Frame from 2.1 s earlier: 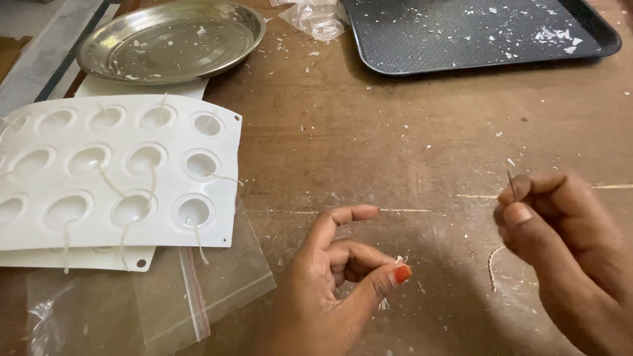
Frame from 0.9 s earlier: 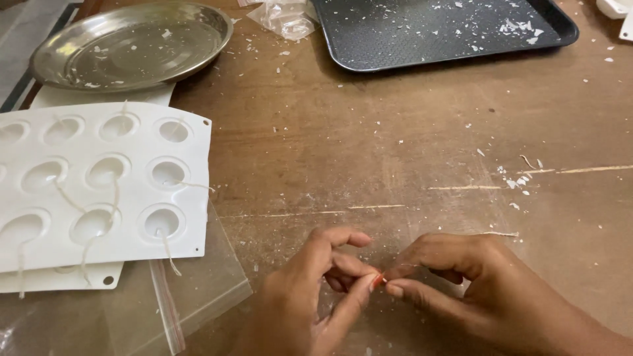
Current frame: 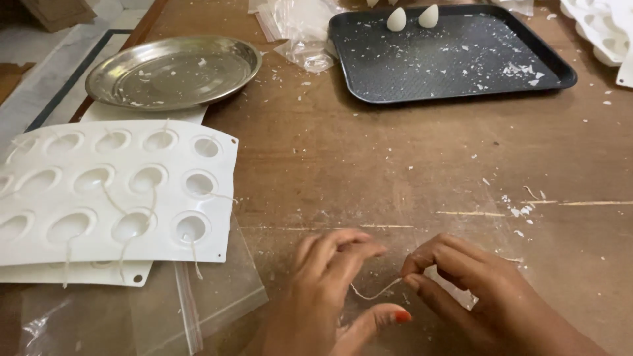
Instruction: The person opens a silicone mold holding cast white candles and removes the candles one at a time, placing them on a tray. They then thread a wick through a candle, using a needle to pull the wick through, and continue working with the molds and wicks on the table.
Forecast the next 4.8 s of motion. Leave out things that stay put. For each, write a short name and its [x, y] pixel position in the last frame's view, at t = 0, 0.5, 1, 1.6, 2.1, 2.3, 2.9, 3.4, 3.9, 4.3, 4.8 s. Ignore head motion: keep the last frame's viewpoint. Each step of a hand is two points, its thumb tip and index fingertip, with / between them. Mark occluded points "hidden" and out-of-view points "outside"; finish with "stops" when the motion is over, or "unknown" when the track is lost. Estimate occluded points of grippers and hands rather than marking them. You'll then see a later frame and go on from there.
long metal needle: hidden hidden hidden hidden [408, 263] [402, 268] [399, 276] [397, 278] stops
white cotton wick: [374, 296] [398, 294] [401, 294] [405, 295] [332, 294] [332, 299] [386, 271] stops
left hand: [397, 304]/[370, 246] [395, 304]/[385, 296] [401, 312]/[392, 296] [401, 308]/[392, 298] [380, 276]/[380, 266] [380, 279]/[380, 269] [378, 288]/[380, 276] stops
right hand: [413, 288]/[410, 278] [403, 302]/[407, 299] [407, 293]/[420, 307] [423, 280]/[426, 306] [419, 286]/[409, 260] [416, 291]/[408, 271] [417, 295]/[407, 277] [416, 301]/[409, 281] [415, 303]/[410, 281] [415, 302]/[407, 283] [413, 306]/[403, 285]

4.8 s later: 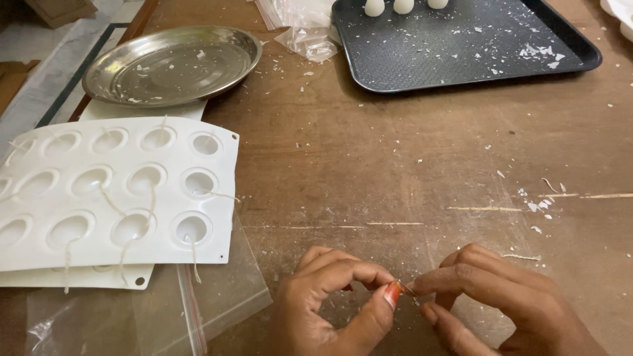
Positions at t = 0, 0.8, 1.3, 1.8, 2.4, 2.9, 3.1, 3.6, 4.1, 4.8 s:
long metal needle: [408, 290] [409, 294] [411, 288] [406, 295] [399, 304] [404, 292] [408, 292] [431, 286] [459, 280] [463, 267]
white cotton wick: [399, 282] [388, 350] [402, 284] [390, 344] [400, 331] [402, 316] [398, 309] [391, 343] [395, 338] [365, 354]
left hand: [389, 300]/[391, 287] [392, 303]/[392, 291] [394, 300]/[391, 288] [394, 304]/[387, 295] [383, 296]/[382, 287] [374, 274]/[373, 276] [367, 272]/[371, 267] [406, 308]/[401, 289] [393, 299]/[393, 283] [401, 308]/[397, 299]
right hand: [430, 318]/[419, 295] [426, 322]/[414, 298] [429, 314]/[418, 292] [430, 317]/[416, 292] [428, 322]/[405, 299] [433, 315]/[417, 294] [436, 312]/[421, 293] [432, 317]/[419, 291] [458, 298]/[455, 283] [444, 289]/[436, 276]

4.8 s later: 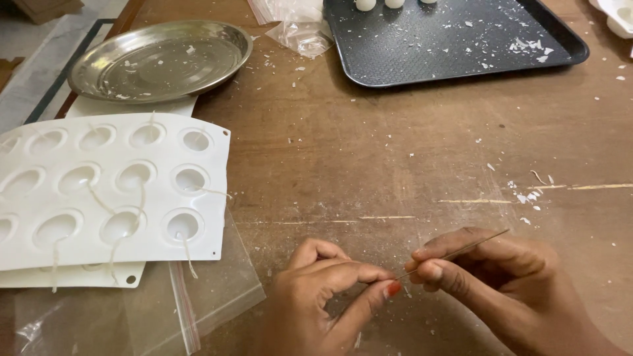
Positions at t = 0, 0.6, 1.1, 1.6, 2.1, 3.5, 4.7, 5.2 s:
long metal needle: [453, 254] [460, 242] [460, 254] [463, 255] [467, 246] [468, 268] stops
white cotton wick: [358, 338] [385, 332] [394, 319] [392, 327] [390, 340] [393, 349] stops
left hand: [392, 293]/[389, 285] [400, 293]/[399, 306] [401, 307]/[395, 299] [400, 313]/[391, 305] [401, 307]/[395, 297] [418, 324]/[393, 287] [412, 311]/[408, 318] [413, 324]/[406, 317]
right hand: [435, 276]/[427, 263] [447, 263]/[435, 246] [446, 273]/[434, 260] [446, 274]/[433, 257] [463, 261]/[444, 234] [445, 284]/[438, 270] [439, 292]/[424, 262] [428, 292]/[422, 287]

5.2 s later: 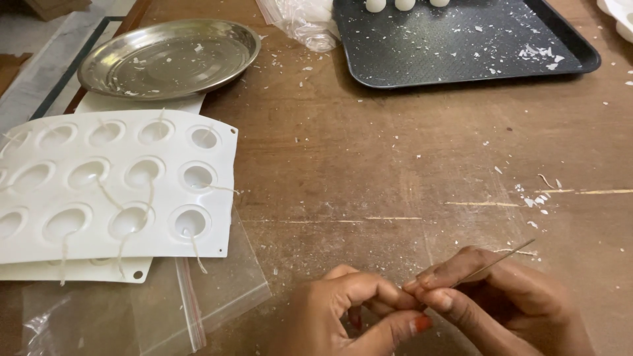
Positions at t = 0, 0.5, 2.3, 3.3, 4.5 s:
long metal needle: [477, 271] [470, 258] [393, 187] [452, 220] hidden
white cotton wick: [398, 346] [395, 347] [386, 273] [414, 331] hidden
white silicone mold with domed cavities: hidden hidden outside [430, 208] [425, 184]
left hand: [419, 326]/[411, 320] [424, 322]/[412, 322] [372, 250]/[376, 253] [404, 312]/[396, 280] [307, 247]/[321, 201]
right hand: [434, 295]/[428, 290] [440, 285]/[434, 277] [606, 123]/[622, 107] [443, 258]/[404, 250] [552, 204]/[565, 178]

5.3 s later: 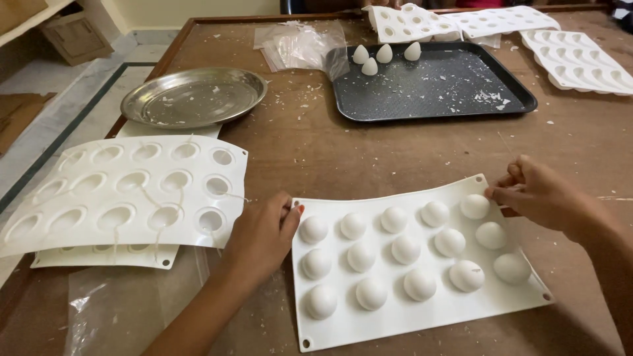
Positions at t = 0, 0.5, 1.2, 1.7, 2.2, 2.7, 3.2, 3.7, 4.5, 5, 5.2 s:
long metal needle: hidden [511, 184] [367, 236] [364, 237] [362, 240] [369, 241] [377, 243] [399, 249] [336, 225] [326, 216] [327, 217]
white cotton wick: hidden hidden hidden hidden hidden hidden [387, 252] [415, 260] [381, 237] [399, 240] [398, 240]
white silicone mold with domed cavities: [408, 253] [414, 239] [402, 236] [405, 232] [416, 229] [421, 228] [425, 225] [433, 230] [434, 237] [441, 237] [442, 237]
left hand: [302, 209]/[289, 216] [313, 198]/[307, 206] [319, 199]/[325, 215] [328, 205]/[328, 215] [341, 222]/[342, 210] [354, 234]/[356, 216] [345, 229]/[355, 209] [344, 239]/[359, 223] [307, 229]/[341, 217] [282, 220]/[327, 209] [287, 223]/[322, 216]
right hand: [490, 191]/[507, 186] [496, 160]/[510, 168] [392, 257]/[383, 249] [387, 257]/[377, 252] [378, 259]/[368, 252] [372, 253]/[392, 234] [362, 270]/[381, 190] [364, 256]/[368, 219] [369, 254]/[369, 220] [380, 246]/[382, 213] [376, 247]/[380, 212]

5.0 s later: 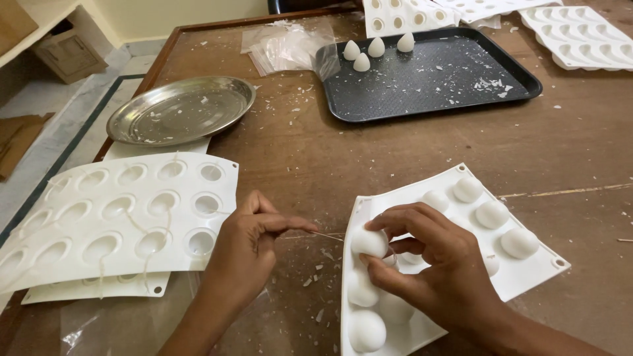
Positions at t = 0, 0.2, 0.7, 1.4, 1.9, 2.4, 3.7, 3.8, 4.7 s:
long metal needle: [316, 233] [317, 234] hidden hidden [289, 240] [325, 239] [278, 239] [279, 238] hidden
white cotton wick: [393, 256] [392, 255] [389, 260] [382, 259] [386, 260] hidden hidden hidden [332, 240]
left hand: [271, 241]/[316, 227] [276, 244]/[313, 233] [336, 242]/[346, 243] [335, 246]/[341, 243] [274, 231]/[278, 227] [322, 253]/[320, 231] [334, 258]/[345, 242] [329, 258]/[342, 239] [310, 244]/[321, 233]
right hand: [372, 265]/[372, 228] [368, 265]/[370, 228] [362, 274]/[362, 230] [360, 275]/[361, 236] [363, 275]/[363, 237] [380, 267]/[362, 231] [364, 271]/[355, 233] [365, 269]/[356, 232] [368, 265]/[358, 226]

